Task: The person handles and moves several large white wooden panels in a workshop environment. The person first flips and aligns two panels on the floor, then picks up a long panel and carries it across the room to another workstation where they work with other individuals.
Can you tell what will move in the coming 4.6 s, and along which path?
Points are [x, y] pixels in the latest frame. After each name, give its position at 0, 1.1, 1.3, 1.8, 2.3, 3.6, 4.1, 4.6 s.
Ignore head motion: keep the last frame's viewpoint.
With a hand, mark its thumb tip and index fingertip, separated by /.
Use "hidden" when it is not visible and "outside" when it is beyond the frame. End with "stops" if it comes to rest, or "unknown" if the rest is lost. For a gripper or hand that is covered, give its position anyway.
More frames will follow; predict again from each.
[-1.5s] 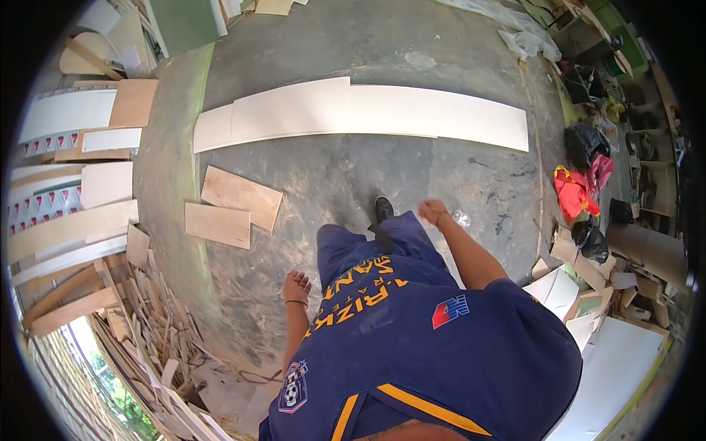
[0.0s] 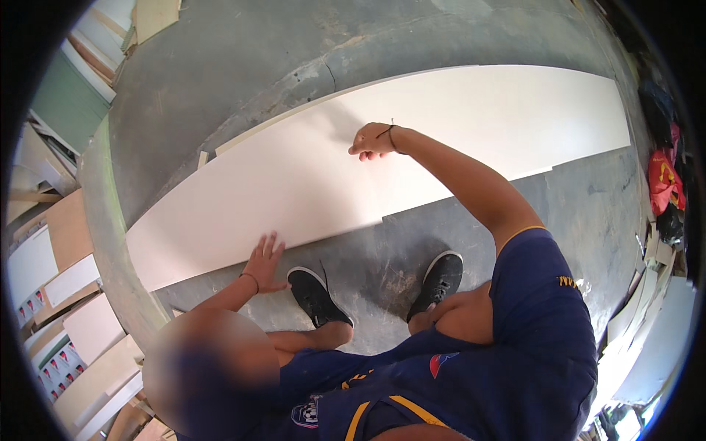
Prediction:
stack of long white laminate panels: [370, 154] [367, 178] [375, 169] [370, 167] [366, 151] [254, 128] [266, 96] [245, 115]
stack of long cream laminate sheets: [276, 120] [276, 120] [276, 120] [276, 120] [276, 120] [276, 120] [280, 207] [281, 194]
left hand: [288, 286]/[281, 239] [239, 250]/[251, 244] [240, 240]/[249, 237] [225, 239]/[231, 236] [203, 211]/[208, 206] [187, 183]/[189, 178] [166, 157]/[170, 153] [172, 161]/[174, 157]
right hand: [352, 146]/[360, 141] [349, 136]/[354, 118] [350, 128]/[356, 111] [466, 138]/[479, 114] [543, 139]/[537, 140] [551, 113]/[548, 119] [480, 154]/[511, 139] [489, 149]/[502, 146]

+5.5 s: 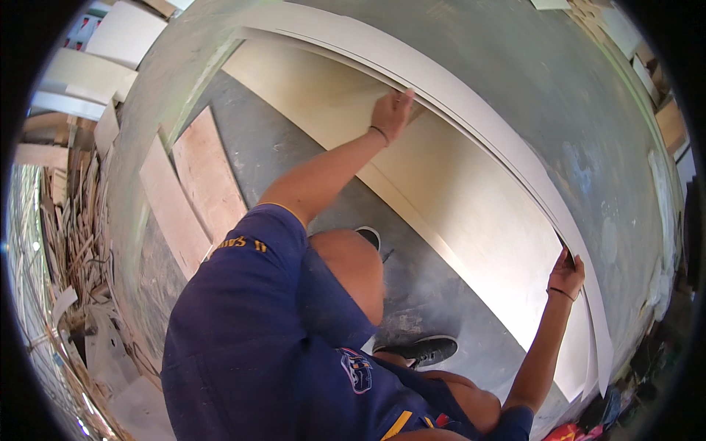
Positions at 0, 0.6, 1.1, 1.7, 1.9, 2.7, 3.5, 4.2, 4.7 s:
stack of long white laminate panels: [469, 105] [476, 96] [485, 98] [490, 104] [486, 104] [487, 108] [557, 179] [529, 144] [493, 109]
narrow cream laminate strip: hidden [387, 97] [392, 100] [410, 111] [407, 110] [407, 114] [399, 105] [403, 109] [409, 111]
left hand: [410, 96]/[405, 102] [363, 115]/[358, 106] [375, 130]/[370, 123] [386, 138]/[386, 125] [387, 142]/[382, 124] [391, 147]/[374, 136] [378, 183]/[394, 143] [379, 153]/[377, 134] [402, 192]/[412, 152]
right hand: [576, 256]/[570, 248] [594, 249]/[590, 238] [595, 240]/[590, 232] [594, 241]/[589, 232] [593, 240]/[588, 232] [592, 242]/[588, 233] [592, 232]/[587, 225] [588, 219]/[583, 209] [591, 238]/[584, 231]

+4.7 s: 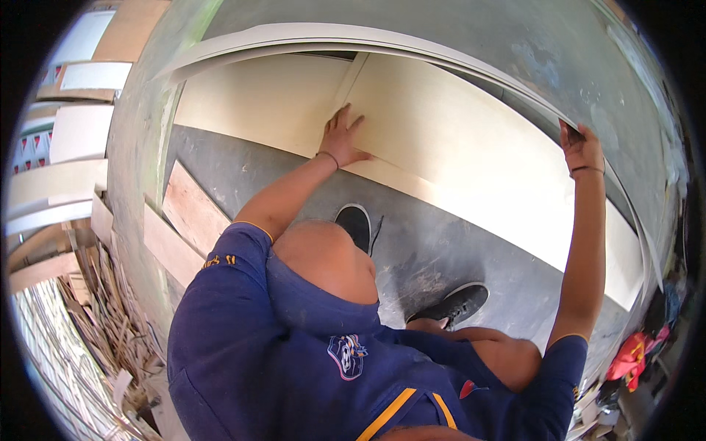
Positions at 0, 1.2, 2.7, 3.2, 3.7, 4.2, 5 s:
stack of long white laminate panels: [419, 44] [417, 37] [522, 95] [478, 70] [462, 66] [434, 55] [413, 52]
stack of long cream laminate sheets: [414, 127] [417, 96] [442, 130] [422, 124] [407, 126] [415, 127] [429, 141]
narrow cream laminate strip: [347, 84] [331, 65] [324, 83] [332, 92] [337, 94] [344, 97] [345, 100]
left hand: [371, 159]/[363, 118] [315, 82]/[322, 84] [303, 117]/[310, 127] [314, 127]/[319, 133] [322, 136]/[325, 142] [334, 148]/[326, 155] [340, 125]/[332, 123]
right hand: [578, 126]/[568, 122] [585, 120]/[575, 114] [562, 119]/[552, 110] [568, 124]/[559, 120] [571, 132]/[564, 130] [573, 134]/[566, 132] [570, 144]/[561, 139]

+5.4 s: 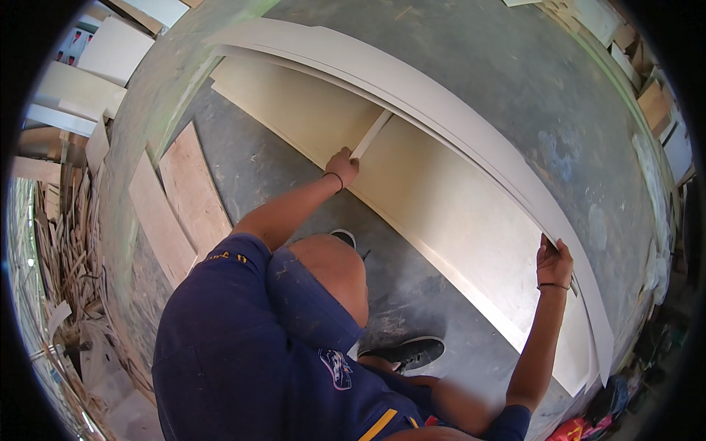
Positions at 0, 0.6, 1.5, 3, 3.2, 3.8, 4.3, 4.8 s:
stack of long white laminate panels: [452, 114] [529, 184] [537, 185] [489, 136] [483, 134] [461, 149] [462, 197] [426, 192]
narrow cream laminate strip: [372, 135] [361, 153] [361, 153] [361, 153] [361, 153] [361, 153] hidden hidden
left hand: [356, 159]/[350, 157] [393, 127]/[389, 98] [442, 106]/[443, 96] [442, 124]/[439, 112] [436, 129]/[433, 116] [399, 155]/[417, 136] [368, 186]/[389, 173] [327, 175]/[313, 180]
right hand: [560, 240]/[553, 234] [555, 234]/[550, 231] [562, 229]/[558, 227] [557, 238]/[550, 239] [556, 236]/[551, 236] [526, 255]/[522, 255] [491, 281]/[482, 281] [531, 212]/[537, 210]

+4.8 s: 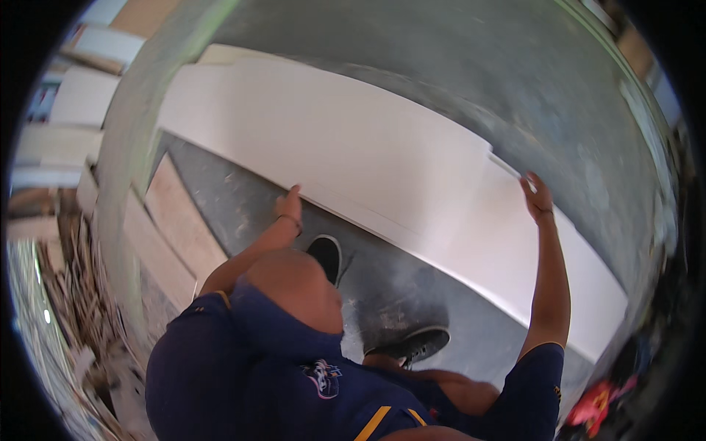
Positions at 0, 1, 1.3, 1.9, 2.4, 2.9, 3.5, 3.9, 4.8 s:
stack of long white laminate panels: [403, 182] [379, 184] [383, 198] [381, 194] [385, 192] [390, 189] [385, 185] [406, 201] hidden
left hand: [300, 185]/[289, 192] [281, 170]/[292, 176] [290, 181]/[294, 190] [288, 181]/[294, 186] [293, 178]/[298, 187] [287, 173]/[296, 182] [283, 172]/[294, 183] [278, 160]/[302, 159] unknown
right hand: [520, 182]/[527, 177] [494, 213]/[517, 205] [488, 229]/[512, 229] [489, 229]/[507, 224] [494, 223]/[509, 228] [503, 220]/[514, 229] [506, 211]/[512, 219] [504, 209]/[515, 227] unknown

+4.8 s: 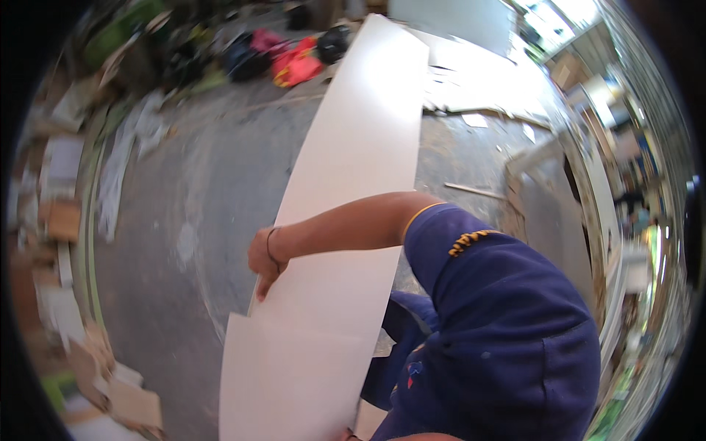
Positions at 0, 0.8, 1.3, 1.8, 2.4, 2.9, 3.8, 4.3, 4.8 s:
stack of long white laminate panels: [314, 303] [385, 210] [351, 197] [363, 145] [441, 136] [476, 111] [518, 108] [530, 104] [535, 103]
right hand: [261, 302]/[274, 273] [344, 167]/[360, 168] [377, 140]/[392, 156] [443, 163]/[446, 187] [496, 174]/[492, 202] [518, 145]/[512, 171] [548, 135]/[543, 152] [553, 126]/[550, 140] [556, 122]/[552, 133]

